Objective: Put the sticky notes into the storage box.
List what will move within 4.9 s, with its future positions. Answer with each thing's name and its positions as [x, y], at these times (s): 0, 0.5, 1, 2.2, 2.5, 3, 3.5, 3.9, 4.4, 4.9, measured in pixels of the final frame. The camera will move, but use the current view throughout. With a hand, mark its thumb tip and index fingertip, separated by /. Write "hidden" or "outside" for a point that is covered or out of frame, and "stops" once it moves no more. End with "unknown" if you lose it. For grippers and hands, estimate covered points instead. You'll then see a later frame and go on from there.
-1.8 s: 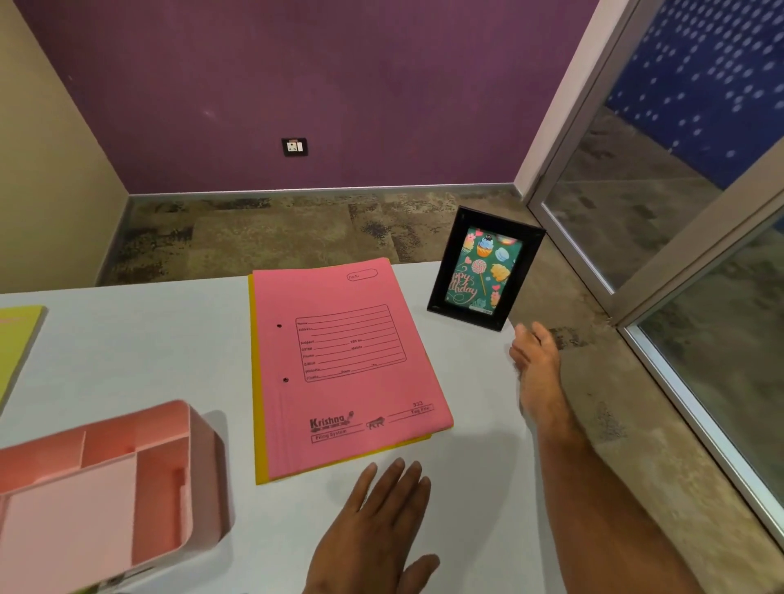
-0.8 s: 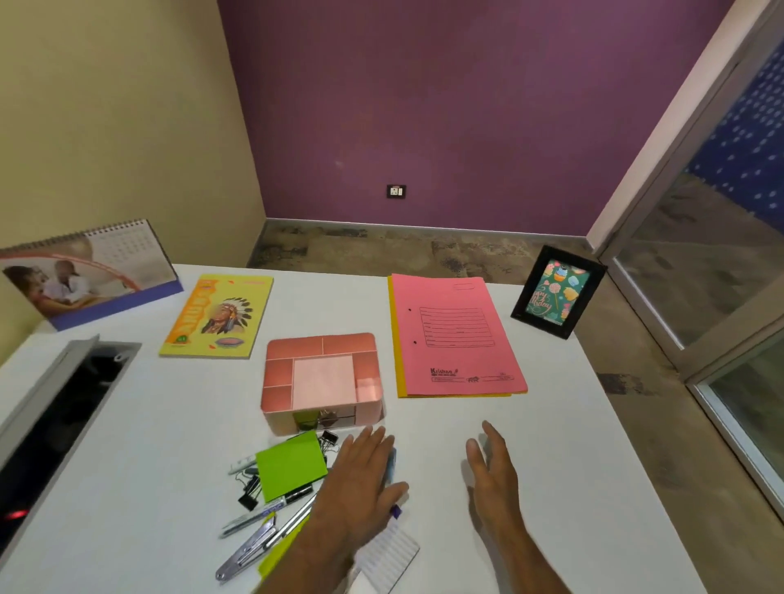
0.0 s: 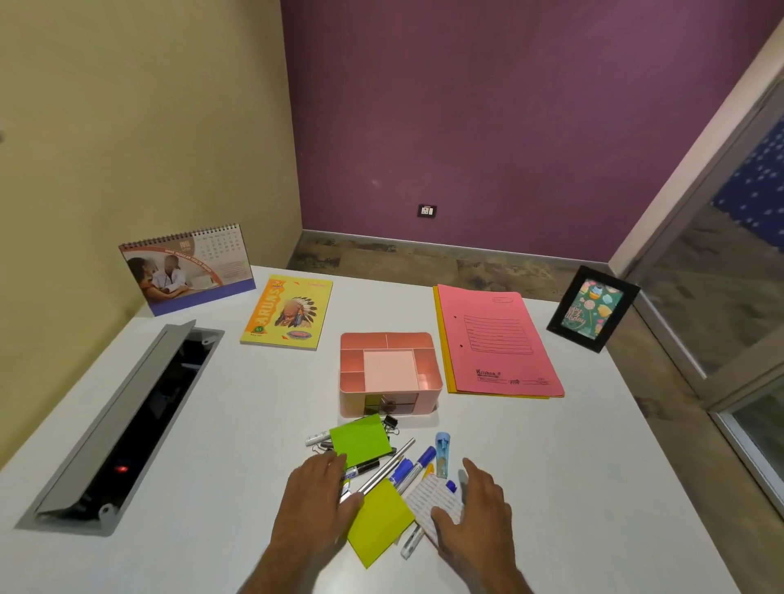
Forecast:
white lined note pad: [430, 505] [433, 513] [448, 466] [422, 367] [422, 363] [422, 363] hidden hidden hidden hidden
yellow sticky note pad: [380, 522] [380, 522] [381, 514] [386, 427] [387, 414] [447, 348] [427, 365] [426, 369] [426, 369] hidden
green sticky note pad: [360, 440] [360, 440] [360, 440] hidden hidden [361, 436] [365, 436] [364, 434] [385, 424] [426, 373]
green-capped white marker: [318, 438] [318, 438] [318, 438] [318, 438] [318, 438] [318, 438] [318, 438] [318, 438] [318, 438] [357, 422]
left hand: [361, 495]/[345, 467] [374, 528]/[359, 503] [372, 513]/[363, 501] [381, 411]/[382, 404] [380, 395]/[381, 390] [352, 431]/[336, 419] [362, 466]/[341, 412] [357, 476]/[348, 437] [371, 430]/[377, 418] [353, 425]/[359, 420]
right hand: [430, 506]/[465, 461] [435, 530]/[467, 486] [468, 472]/[463, 462] [429, 361]/[427, 355] [403, 404]/[401, 393] [462, 353]/[461, 341] [440, 366]/[438, 362] [436, 373]/[439, 365] [411, 426]/[407, 407] [451, 378]/[448, 362]

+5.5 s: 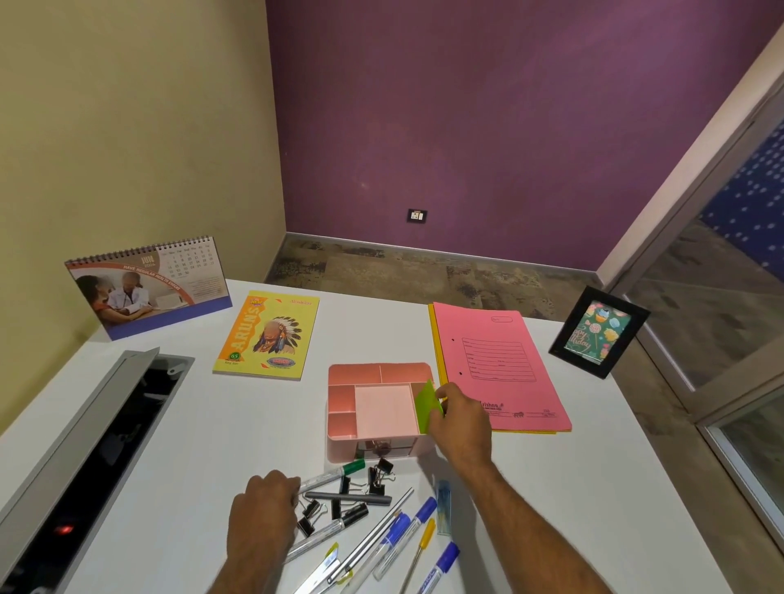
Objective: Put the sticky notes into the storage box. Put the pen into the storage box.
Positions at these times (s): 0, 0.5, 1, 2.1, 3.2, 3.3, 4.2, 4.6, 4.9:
green-capped white marker: [331, 476] [325, 479] [379, 452] [437, 368] [433, 374] stops
black-capped white marker: [326, 533] [326, 533] [326, 533] [347, 504] [413, 430] [430, 395] [427, 374] stops
blue-capped white marker: [377, 554] [377, 554] [377, 554] [377, 554] [377, 554] [377, 554] [390, 533] [398, 492] [410, 462]
left hand: [280, 503]/[288, 506] [276, 528]/[288, 506] [353, 475]/[360, 463] [348, 521]/[340, 521] [400, 468]/[390, 455] [394, 483]/[384, 477] [384, 539]/[371, 533] [404, 497]/[395, 500] [417, 467]/[412, 461]
right hand: [432, 406]/[436, 393] [438, 419]/[438, 410] [402, 445]/[406, 425] [435, 364]/[438, 355] [433, 399]/[440, 389] [448, 376]/[455, 368] [432, 370]/[434, 360] [428, 386]/[426, 380] [414, 429]/[414, 419]

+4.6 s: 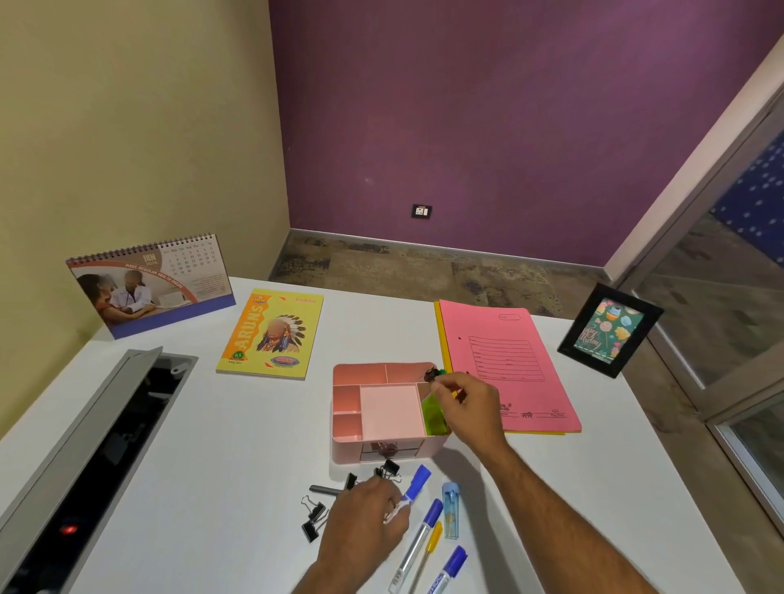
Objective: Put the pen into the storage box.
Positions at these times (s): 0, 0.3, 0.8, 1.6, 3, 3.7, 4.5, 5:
blue-capped white marker: [405, 497] [417, 466] [428, 437] [431, 369] [423, 374] stops
blue-capped white marker: [416, 545] [416, 545] [416, 545] [414, 530] [449, 384] [424, 370] [416, 374] [416, 374]
blue-capped white marker: [448, 571] [448, 571] [448, 571] [448, 571] [448, 571] [455, 559] [412, 432] [413, 383]
left hand: [412, 502]/[403, 505] [424, 471]/[420, 466] [415, 465]/[399, 450] [402, 550]/[399, 538] [457, 563]/[431, 548] [436, 571]/[427, 567] [401, 450]/[411, 440] [350, 425]/[348, 420]
right hand: [435, 388]/[434, 381] [421, 432]/[421, 422] [445, 409]/[448, 393] [431, 369]/[430, 367] [464, 363]/[471, 354] [423, 366]/[424, 352] [415, 399]/[415, 390] [431, 360]/[439, 349]

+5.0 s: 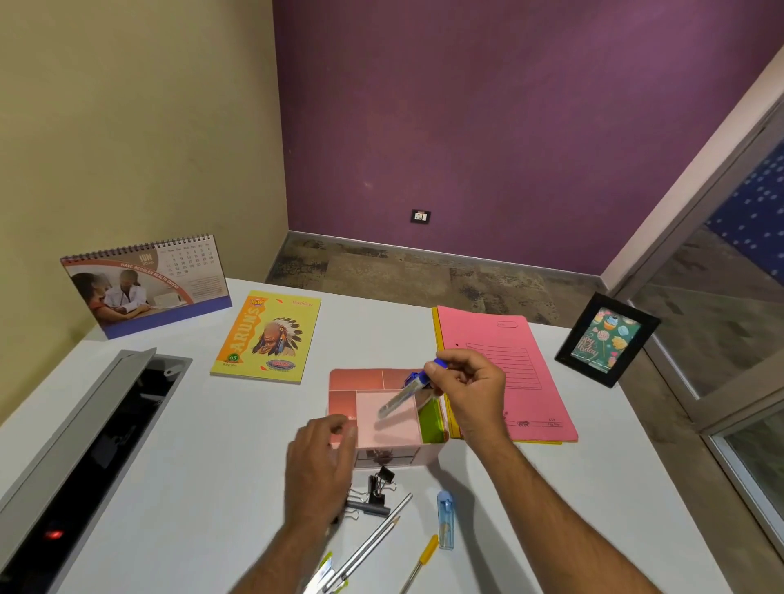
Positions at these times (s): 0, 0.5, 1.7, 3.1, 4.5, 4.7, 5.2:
blue-capped white marker: [410, 389] [407, 370] [405, 381] stops
dark grey pen: [365, 507] [365, 507] [333, 495] [367, 463] hidden hidden hidden
silver pencil: [370, 540] [370, 540] [370, 540] [370, 540] [373, 545] [371, 544] [381, 509]
left hand: [345, 431]/[343, 426] [277, 503]/[264, 486] [281, 508]/[266, 481] [393, 469]/[394, 455] [355, 376]/[354, 370] [357, 372]/[357, 365] [382, 391]/[382, 374]
right hand: [429, 367]/[437, 355] [408, 359]/[415, 348] [385, 490]/[390, 477] [396, 460]/[401, 446] [399, 501]/[410, 498] [404, 496]/[414, 496] [428, 455]/[424, 456]

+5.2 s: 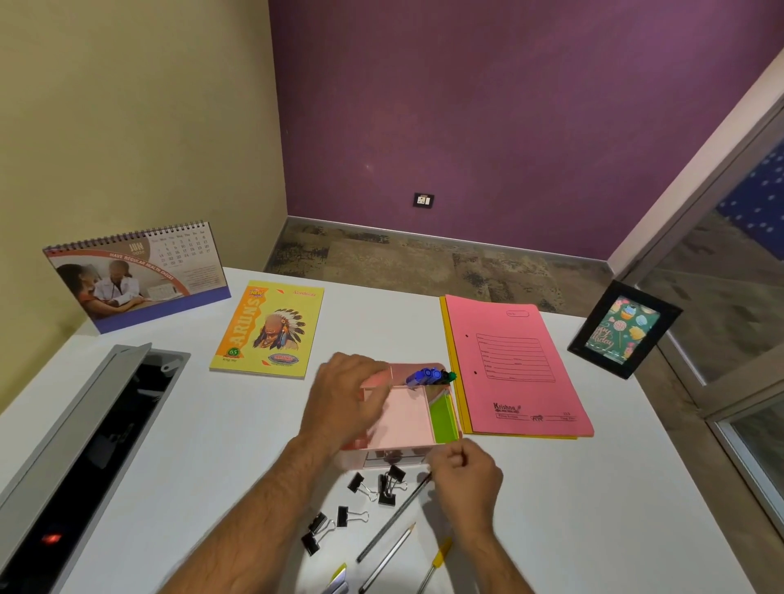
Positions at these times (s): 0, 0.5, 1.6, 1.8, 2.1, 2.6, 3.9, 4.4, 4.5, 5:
silver pencil: [394, 518] [422, 396] hidden hidden hidden hidden [327, 373] stops
silver pencil: [387, 557] [387, 557] [393, 490] [415, 436] [422, 405] [348, 365] hidden hidden hidden hidden
yellow-capped pen: [435, 565] [435, 565] [435, 565] [435, 565] [435, 565] hidden [435, 411] [361, 350] [355, 355] [365, 372]
left hand: [393, 390]/[392, 371] [435, 403]/[438, 385] [343, 376]/[341, 358] [360, 389]/[379, 358] [409, 405]/[421, 388] [363, 364]/[355, 356] [415, 408]/[419, 392] [375, 362]/[368, 356] [374, 364]/[367, 359] [373, 376]/[370, 375]
right hand: [442, 457]/[438, 459] [448, 389]/[454, 375] [417, 497]/[407, 487] [423, 442]/[420, 433] [412, 404]/[420, 394] [425, 577]/[411, 557] [417, 405]/[421, 404] [394, 484]/[400, 466] [370, 540]/[391, 493] [351, 567]/[405, 519]

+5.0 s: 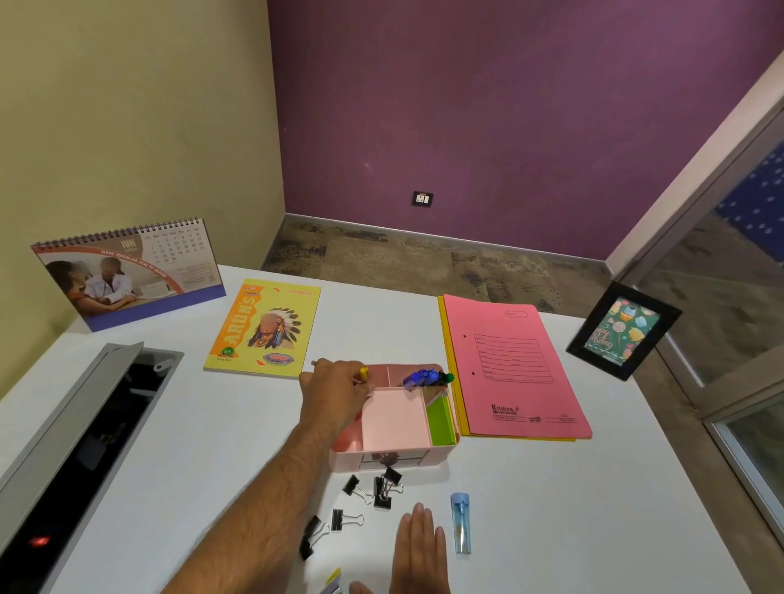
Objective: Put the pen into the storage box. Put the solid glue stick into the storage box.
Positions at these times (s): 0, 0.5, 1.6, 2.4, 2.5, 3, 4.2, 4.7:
yellow-capped pen: [361, 374] hidden [337, 385] stops
silver and yellow stapler: [332, 583] [332, 583] outside [366, 471] [357, 431] [343, 392] hidden hidden
light blue glue stick: [461, 522] [461, 522] [461, 522] [460, 519] [460, 519] [460, 517] [409, 466] [380, 431]
left hand: [369, 377]/[366, 376] [355, 380]/[356, 362] [300, 511]/[300, 494] [381, 491]/[380, 438] [374, 459]/[366, 410] [354, 412]/[353, 378] [407, 438]/[400, 420] [386, 429]/[385, 414]
right hand: [346, 571]/[401, 522] [347, 572]/[405, 514] outside/[331, 576] [412, 489]/[425, 465] [443, 479]/[452, 474] [446, 517]/[464, 511] [399, 489]/[411, 465] [409, 484]/[423, 464]

